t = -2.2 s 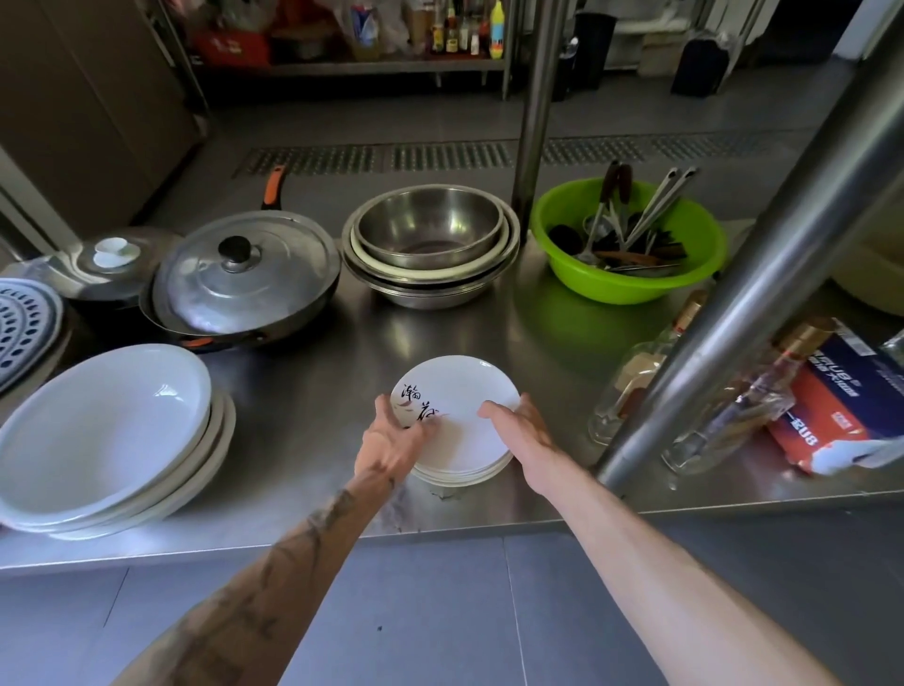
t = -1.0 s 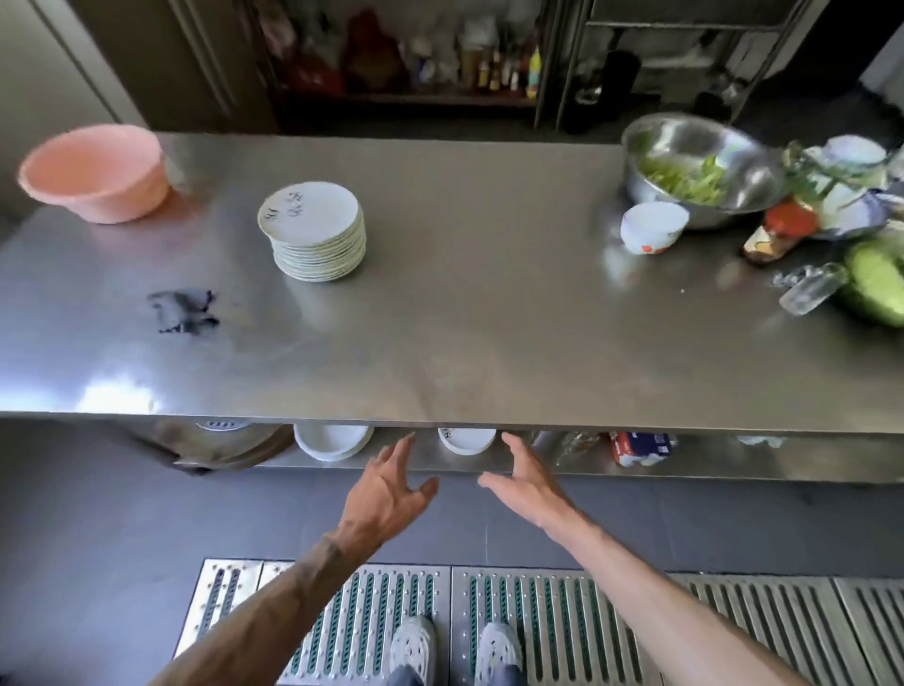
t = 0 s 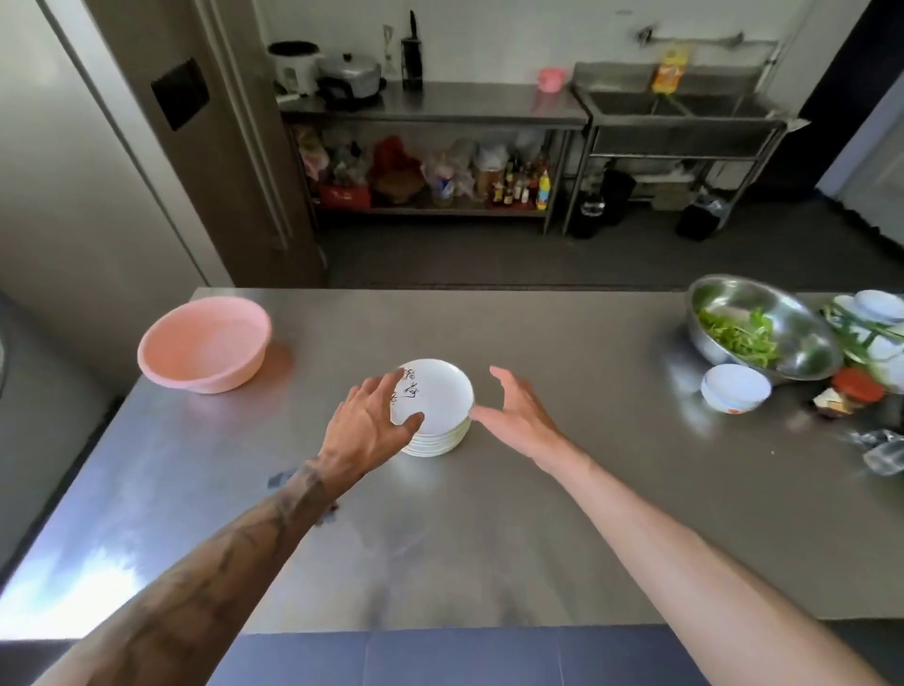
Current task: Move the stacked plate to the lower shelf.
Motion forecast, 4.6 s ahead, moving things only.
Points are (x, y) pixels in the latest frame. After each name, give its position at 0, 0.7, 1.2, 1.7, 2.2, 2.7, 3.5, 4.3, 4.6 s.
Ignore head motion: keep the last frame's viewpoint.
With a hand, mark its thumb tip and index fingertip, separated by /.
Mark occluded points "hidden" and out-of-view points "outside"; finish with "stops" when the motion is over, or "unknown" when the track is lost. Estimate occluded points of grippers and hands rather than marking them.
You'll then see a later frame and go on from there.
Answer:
tall stack of white plates with calligraphy: (431, 406) (430, 409) (431, 411) (432, 411) (432, 409) (442, 394) (556, 535) outside outside
left hand: (419, 414)/(400, 370) (413, 392)/(390, 361) (414, 389)/(394, 365) (415, 393)/(390, 363) (416, 397)/(396, 366) (426, 387)/(404, 351) (542, 569)/(504, 478) outside outside
right hand: (471, 408)/(493, 366) (439, 385)/(465, 363) (435, 387)/(449, 369) (438, 392)/(455, 364) (442, 395)/(457, 364) (455, 385)/(466, 347) (600, 559)/(617, 483) outside outside

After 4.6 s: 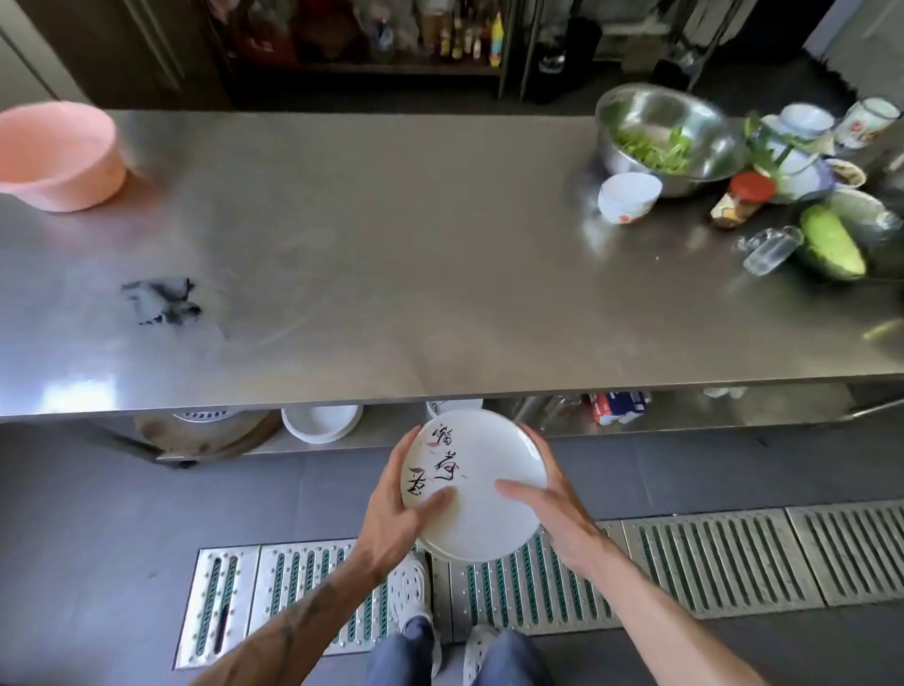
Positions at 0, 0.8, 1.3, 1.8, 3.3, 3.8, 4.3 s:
tall stack of white plates with calligraphy: (473, 484) (449, 440) (450, 407) (454, 401) (452, 405) stops
left hand: (453, 494)/(425, 430) (442, 436)/(426, 406) (444, 397)/(433, 370) (449, 392)/(437, 365) (452, 391)/(434, 366) (452, 395)/(428, 368) (452, 396)/(426, 371)
right hand: (495, 494)/(515, 426) (463, 432)/(472, 401) (462, 393)/(469, 370) (465, 389)/(472, 366) (461, 387)/(467, 365) (459, 385)/(476, 365) (462, 386)/(488, 367)

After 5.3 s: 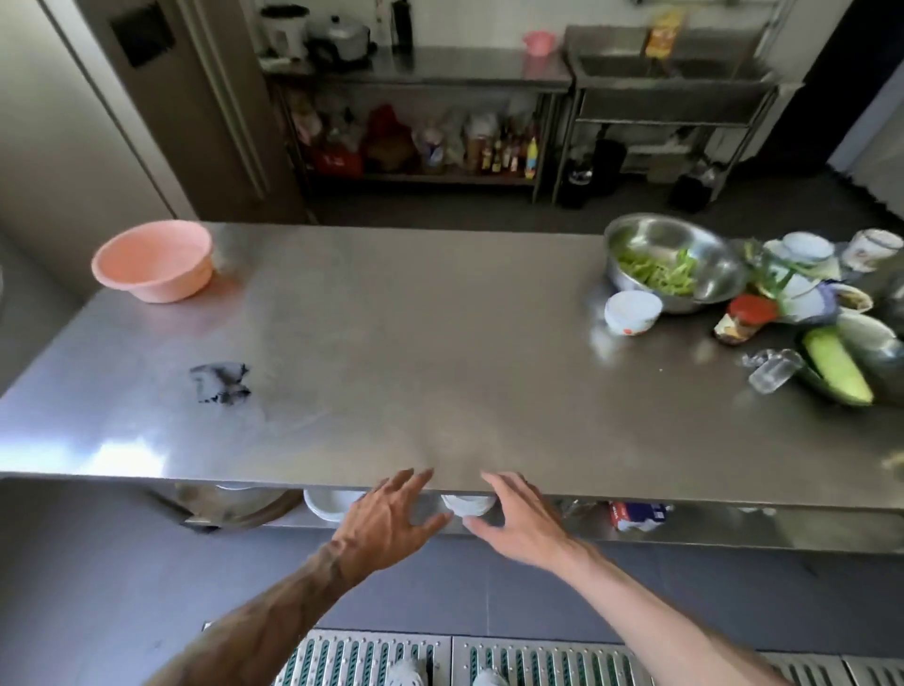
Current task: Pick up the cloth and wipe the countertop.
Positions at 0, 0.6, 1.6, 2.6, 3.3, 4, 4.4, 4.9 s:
small gray cloth: (220, 382) (220, 382) (220, 382) (308, 333) (644, 350) (770, 368) (750, 386) (728, 371)
left hand: (447, 510)/(429, 462) (456, 250)/(436, 182) (210, 311)/(200, 286) (311, 343)/(311, 325) (625, 359)/(627, 348) (749, 390)/(735, 369) (737, 417)/(722, 394) (706, 391)/(707, 377)
right hand: (466, 516)/(483, 471) (501, 257)/(527, 197) (237, 304)/(258, 274) (326, 348)/(316, 337) (651, 355)/(653, 364) (774, 357)/(802, 371) (767, 390)/(760, 398) (752, 380)/(737, 377)

